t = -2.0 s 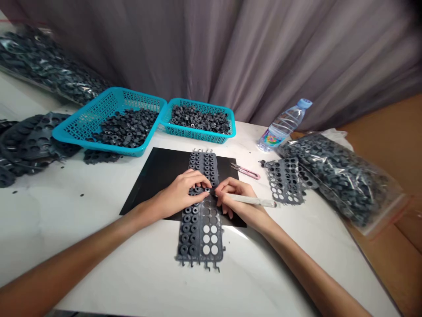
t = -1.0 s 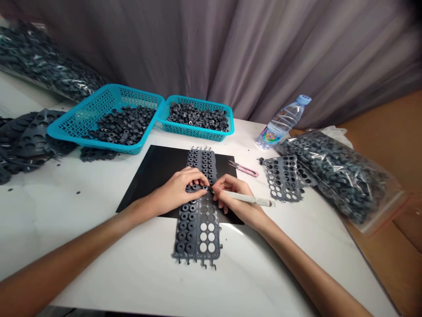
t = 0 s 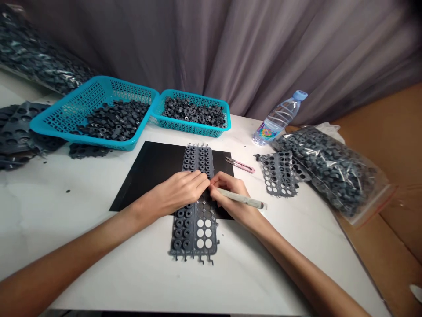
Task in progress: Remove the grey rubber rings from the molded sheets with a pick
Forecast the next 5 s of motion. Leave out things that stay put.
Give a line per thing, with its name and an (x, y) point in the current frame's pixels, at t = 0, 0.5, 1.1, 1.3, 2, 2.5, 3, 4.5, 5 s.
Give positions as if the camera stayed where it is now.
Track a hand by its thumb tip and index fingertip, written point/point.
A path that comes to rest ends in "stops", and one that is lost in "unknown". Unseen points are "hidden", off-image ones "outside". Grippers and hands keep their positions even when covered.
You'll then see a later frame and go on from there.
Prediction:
white craft knife pick: (238, 197) (242, 193) (246, 186) (247, 187) (246, 188) (246, 190) (244, 189) stops
small grey rubber ring: hidden (199, 165) (207, 178) (209, 182) (207, 176) (151, 115) hidden hidden hidden
left hand: (194, 185)/(201, 188) (199, 166)/(200, 164) (205, 176)/(212, 174) (208, 180)/(215, 179) (203, 175)/(211, 174) (148, 125)/(150, 114) (123, 115)/(114, 99) (203, 185)/(202, 181) (204, 186)/(208, 184)
right hand: (210, 187)/(213, 191) (214, 184)/(215, 185) (220, 175)/(221, 177) (220, 175)/(221, 178) (219, 176)/(220, 180) (220, 176)/(221, 180) (220, 176)/(220, 180) (217, 187)/(215, 186) (218, 186)/(216, 185)

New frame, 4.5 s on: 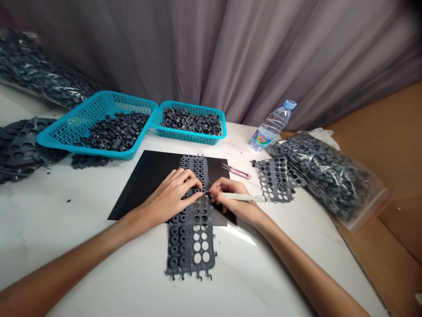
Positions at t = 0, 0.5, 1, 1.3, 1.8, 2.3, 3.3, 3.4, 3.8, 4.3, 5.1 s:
white craft knife pick: (237, 196) (237, 196) (237, 196) (238, 197) (236, 199) (242, 194) (243, 196) (244, 196) (245, 198) (226, 208) (221, 207)
small grey rubber ring: hidden hidden hidden hidden hidden (197, 174) (208, 191) stops
left hand: (200, 193)/(199, 189) (201, 194)/(205, 191) (203, 195)/(206, 190) (204, 193)/(207, 190) (201, 195)/(206, 197) (196, 174)/(200, 173) (206, 192)/(212, 187) (207, 193)/(213, 188) (207, 193)/(212, 188) (208, 194)/(212, 189) (210, 196)/(211, 187)
right hand: (213, 194)/(212, 193) (214, 194)/(213, 192) (214, 195)/(211, 194) (214, 196)/(213, 195) (213, 196)/(213, 196) (215, 189)/(216, 191) (215, 183)/(215, 190) (216, 183)/(216, 191) (216, 184)/(217, 193) (220, 191)/(208, 182) (236, 172)/(235, 173)

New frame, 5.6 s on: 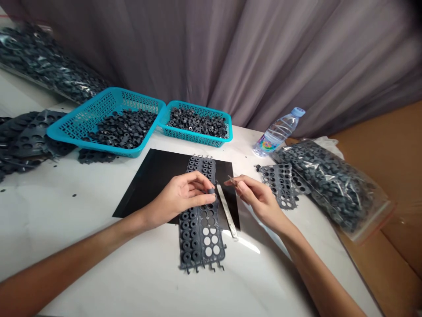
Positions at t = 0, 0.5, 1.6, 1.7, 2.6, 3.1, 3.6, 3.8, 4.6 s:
pink thread snips: (237, 184) (232, 192) (229, 196) stops
small grey rubber ring: (211, 191) (213, 191) (216, 197) stops
left hand: (216, 199)/(209, 191) (217, 199)/(212, 191) (218, 203)/(215, 197) stops
right hand: (237, 184)/(228, 187) (232, 195)/(224, 200) (230, 199)/(217, 193) stops

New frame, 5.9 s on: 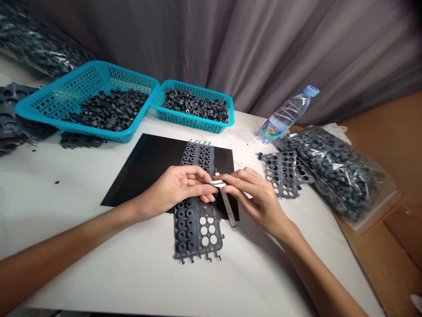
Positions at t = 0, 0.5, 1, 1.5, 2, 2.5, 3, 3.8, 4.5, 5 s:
pink thread snips: (224, 184) (223, 183) (232, 178) (225, 184) (224, 183) (225, 183) (225, 183) (225, 185) (233, 187) (292, 175)
small grey rubber ring: (212, 185) (212, 184) (212, 185) (213, 185) (212, 184) (212, 185) (212, 184) (213, 187) (213, 184) (248, 190)
left hand: (216, 188)/(211, 185) (215, 189)/(210, 185) (216, 189)/(211, 185) (213, 187)/(210, 185) (214, 188)/(210, 184) (214, 188)/(210, 185) (214, 188)/(210, 184) (215, 190)/(206, 189) (215, 193)/(200, 177) (214, 194)/(208, 193)
right hand: (227, 190)/(216, 178) (226, 189)/(215, 178) (234, 183)/(223, 175) (229, 190)/(218, 180) (227, 189)/(217, 178) (227, 188)/(219, 179) (229, 188)/(218, 177) (228, 191)/(216, 181) (216, 187)/(218, 189) unknown

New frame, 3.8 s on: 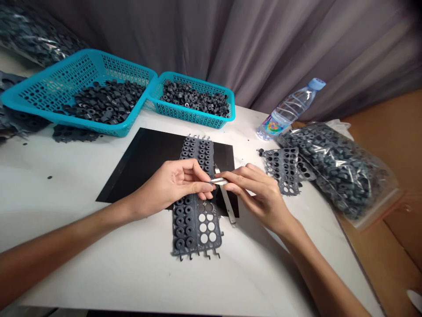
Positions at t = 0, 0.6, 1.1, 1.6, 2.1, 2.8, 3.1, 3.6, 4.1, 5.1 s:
white craft knife pick: (226, 196) (226, 196) (226, 196) (226, 196) (226, 196) (226, 196) (235, 209) (241, 206) (232, 183) (250, 180)
pink thread snips: (225, 181) (234, 183) (293, 172) (328, 165) (246, 158) (242, 158) (245, 163) stops
small grey rubber ring: (212, 183) (213, 180) (251, 187) (284, 194) (312, 199) stops
left hand: (215, 186)/(206, 185) (215, 190)/(199, 173) (213, 191)/(207, 190) (211, 184)/(204, 184) (203, 183)/(207, 174) (200, 174)/(205, 173) (201, 175)/(204, 175) (204, 175)/(208, 173) stops
right hand: (228, 188)/(215, 177) (216, 183)/(217, 185) unknown

